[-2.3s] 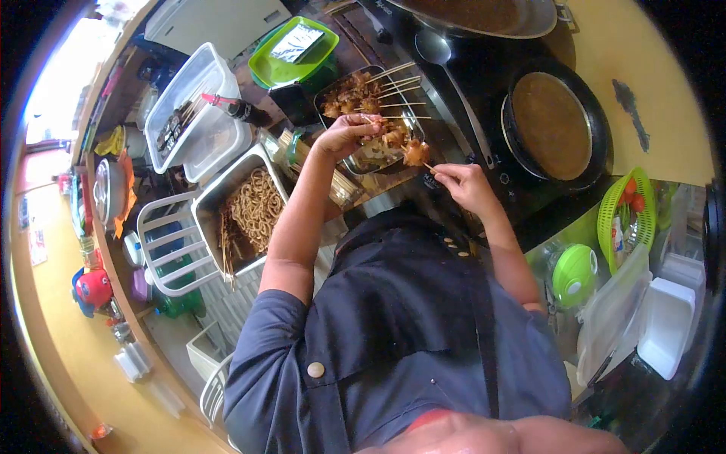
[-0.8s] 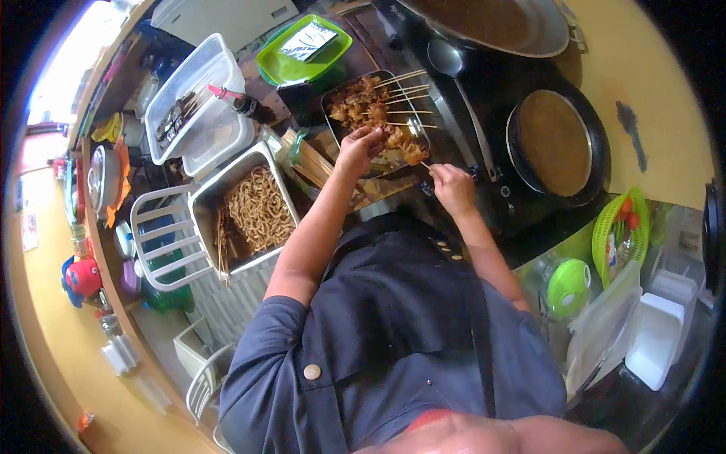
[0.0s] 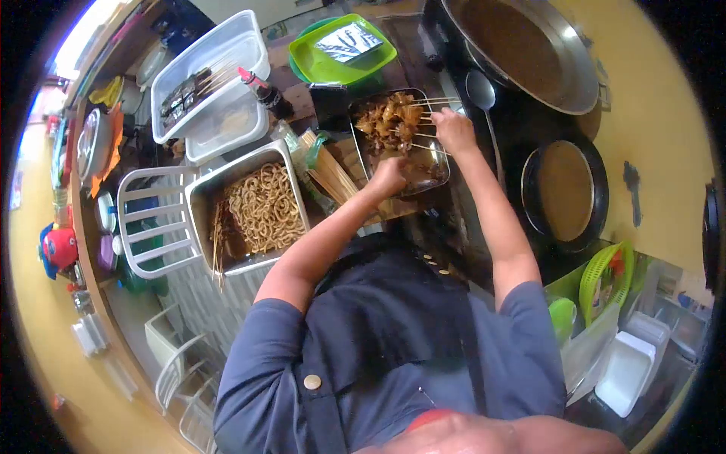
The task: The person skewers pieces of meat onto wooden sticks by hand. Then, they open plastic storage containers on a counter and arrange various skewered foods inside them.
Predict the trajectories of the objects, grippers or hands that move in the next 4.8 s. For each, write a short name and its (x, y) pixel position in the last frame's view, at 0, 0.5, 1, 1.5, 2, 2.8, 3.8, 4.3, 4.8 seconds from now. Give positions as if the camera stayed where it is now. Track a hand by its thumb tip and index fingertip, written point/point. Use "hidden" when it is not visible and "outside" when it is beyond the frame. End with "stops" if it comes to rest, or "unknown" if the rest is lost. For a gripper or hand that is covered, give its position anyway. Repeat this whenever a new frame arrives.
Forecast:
left hand: (411, 173)/(408, 161) (435, 188)/(433, 179) (418, 182)/(417, 176) (412, 186)/(412, 175) (417, 181)/(421, 173) (185, 359)/(181, 345) (127, 395)/(126, 393) (104, 370)/(103, 369) (125, 387)/(126, 386)
right hand: (439, 121)/(437, 120) (606, 238)/(510, 169) outside outside outside (161, 344)/(170, 340) (99, 363)/(101, 361) (102, 355)/(101, 353) (119, 363)/(112, 357)

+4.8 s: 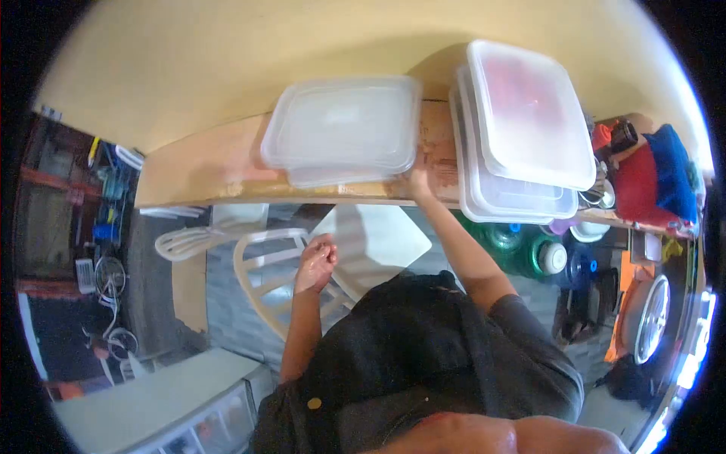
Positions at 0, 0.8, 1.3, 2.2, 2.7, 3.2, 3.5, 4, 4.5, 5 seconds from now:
empty translucent lidded container: (344, 127) (288, 128) stops
white lidded container with red food: (530, 113) (530, 113) (533, 115) (404, 174) (407, 169) (422, 149) stops
large clear plastic lid: (516, 165) (516, 165) (516, 165) (516, 165) (516, 165) (522, 143) (561, 118) (456, 98) (409, 145) (411, 146)
left hand: (328, 248)/(329, 237) (386, 164)/(390, 152) (482, 102)/(480, 108) (322, 184)/(332, 185) (341, 175)/(347, 174) (352, 165)/(358, 164) (352, 155)/(356, 156) (323, 192)/(330, 192) (290, 210)/(298, 205) (299, 192)/(308, 186)
right hand: (390, 172)/(412, 146) (561, 136)/(560, 122) (581, 113)/(573, 116) (442, 162)/(451, 171) (440, 165)/(444, 166) (503, 219)/(504, 200) (579, 159)/(584, 145) (516, 210)/(503, 158) (361, 217)/(354, 193) (501, 187)/(508, 186)

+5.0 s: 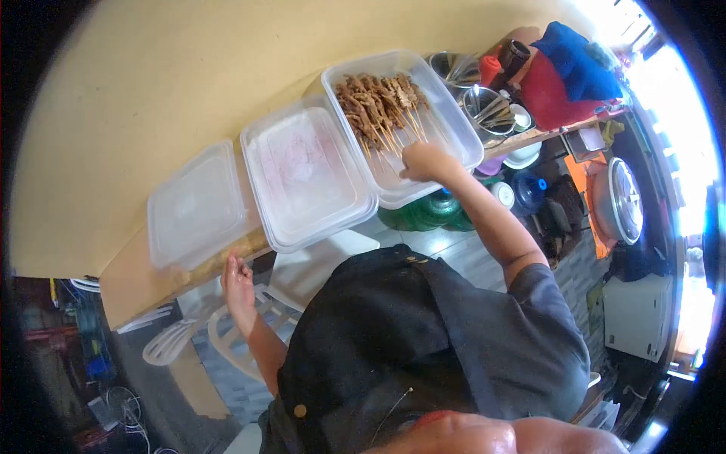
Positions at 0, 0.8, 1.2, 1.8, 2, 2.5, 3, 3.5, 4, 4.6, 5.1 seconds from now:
bunch of pale coiled intestine skewers: (405, 93) (405, 93) (405, 93) (405, 93) (405, 93) (405, 93) (405, 93) (403, 91) (411, 80) (514, 167) (544, 435)
left hand: (229, 260)/(234, 250) (237, 250)/(241, 239) (227, 256)/(231, 246) (223, 259)/(228, 249) (226, 259)/(229, 248) (236, 253)/(239, 243) (231, 250)/(236, 239) (227, 254)/(232, 242) (229, 243)/(235, 231) (358, 201)/(366, 188) (538, 372)/(540, 363)
right hand: (401, 167)/(409, 162) (388, 169)/(392, 171) (376, 158)/(378, 168) (372, 147)/(381, 153) (404, 120)/(414, 122) (392, 124)/(394, 128) (420, 127)/(433, 124) (426, 121)/(429, 119) (438, 113)/(440, 112) (521, 244)/(527, 239) outside

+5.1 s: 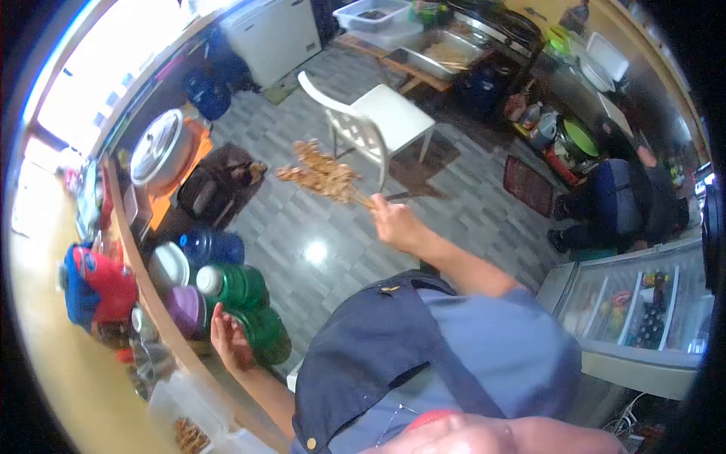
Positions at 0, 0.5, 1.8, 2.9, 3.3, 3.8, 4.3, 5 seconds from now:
bunch of pale coiled intestine skewers: (322, 175) (510, 101) (461, 45) stops
bunch of dark blood cube skewers: hidden hidden (364, 14) (364, 14) (362, 14) (361, 15) (369, 8) outside
left hand: (218, 318)/(220, 304) (422, 90)/(420, 91) (443, 52)/(436, 55) (450, 66)/(443, 72) (447, 64)/(441, 71) (447, 65)/(441, 71) (445, 65)/(439, 72) (456, 103)/(446, 109)
right hand: (376, 215)/(377, 202) (527, 134)/(528, 132) (483, 48)/(484, 47) (385, 5)/(379, 6) (382, 11)/(374, 11) (378, 11)/(374, 12) (383, 5)/(379, 6) outside

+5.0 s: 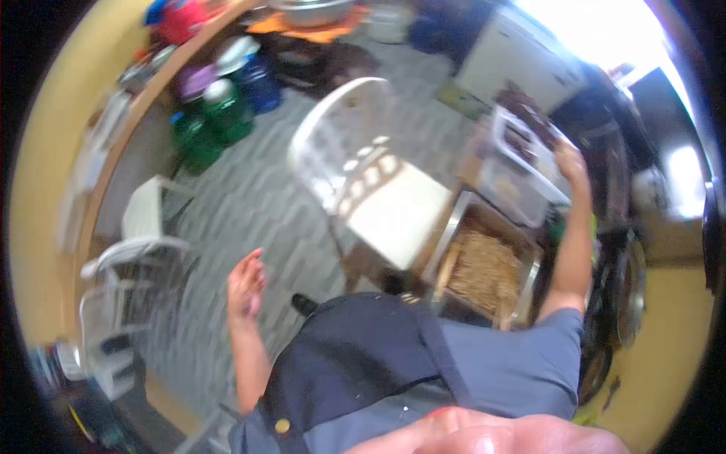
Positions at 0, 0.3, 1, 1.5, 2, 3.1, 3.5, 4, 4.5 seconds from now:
bunch of dark blood cube skewers: (526, 111) (369, 66) (113, 87) (100, 100) (109, 105) (102, 102) (105, 100) stops
left hand: (253, 262)/(258, 252) (159, 285)/(166, 277) (86, 219)/(90, 216) (70, 194)/(74, 191) (66, 187)/(69, 184) (66, 180)/(70, 177) stops
right hand: (556, 143)/(558, 144) (432, 95)/(427, 83) (122, 84)/(125, 82) (102, 105)/(107, 102) (114, 109)/(117, 106) (104, 104)/(105, 103) (107, 104)/(108, 103) (102, 115)/(104, 113) (91, 120)/(92, 119)

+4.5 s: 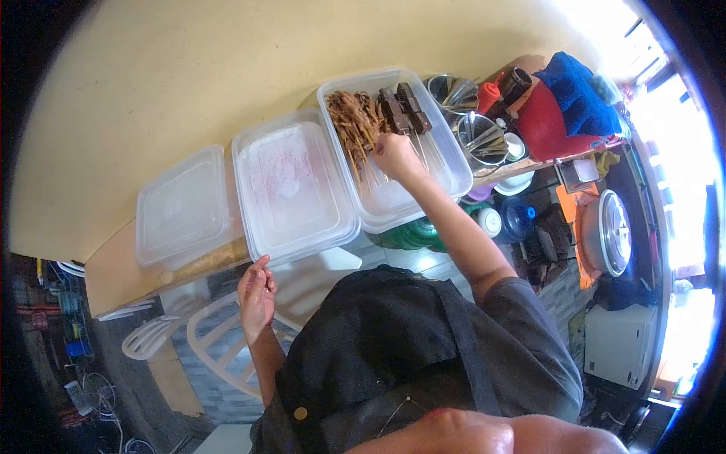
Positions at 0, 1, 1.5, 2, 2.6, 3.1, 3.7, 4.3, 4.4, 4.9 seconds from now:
left hand: (258, 271)/(265, 259) (258, 272)/(265, 258) (266, 268)/(273, 254) (306, 262)/(315, 247) (487, 373)/(492, 361) (548, 426)/(550, 419) (562, 451)/(563, 443) outside stops
right hand: (377, 151)/(381, 152) (396, 158)/(402, 159) (391, 156)/(394, 153) (454, 203)/(453, 197) (526, 419)/(528, 414) outside outside outside outside outside

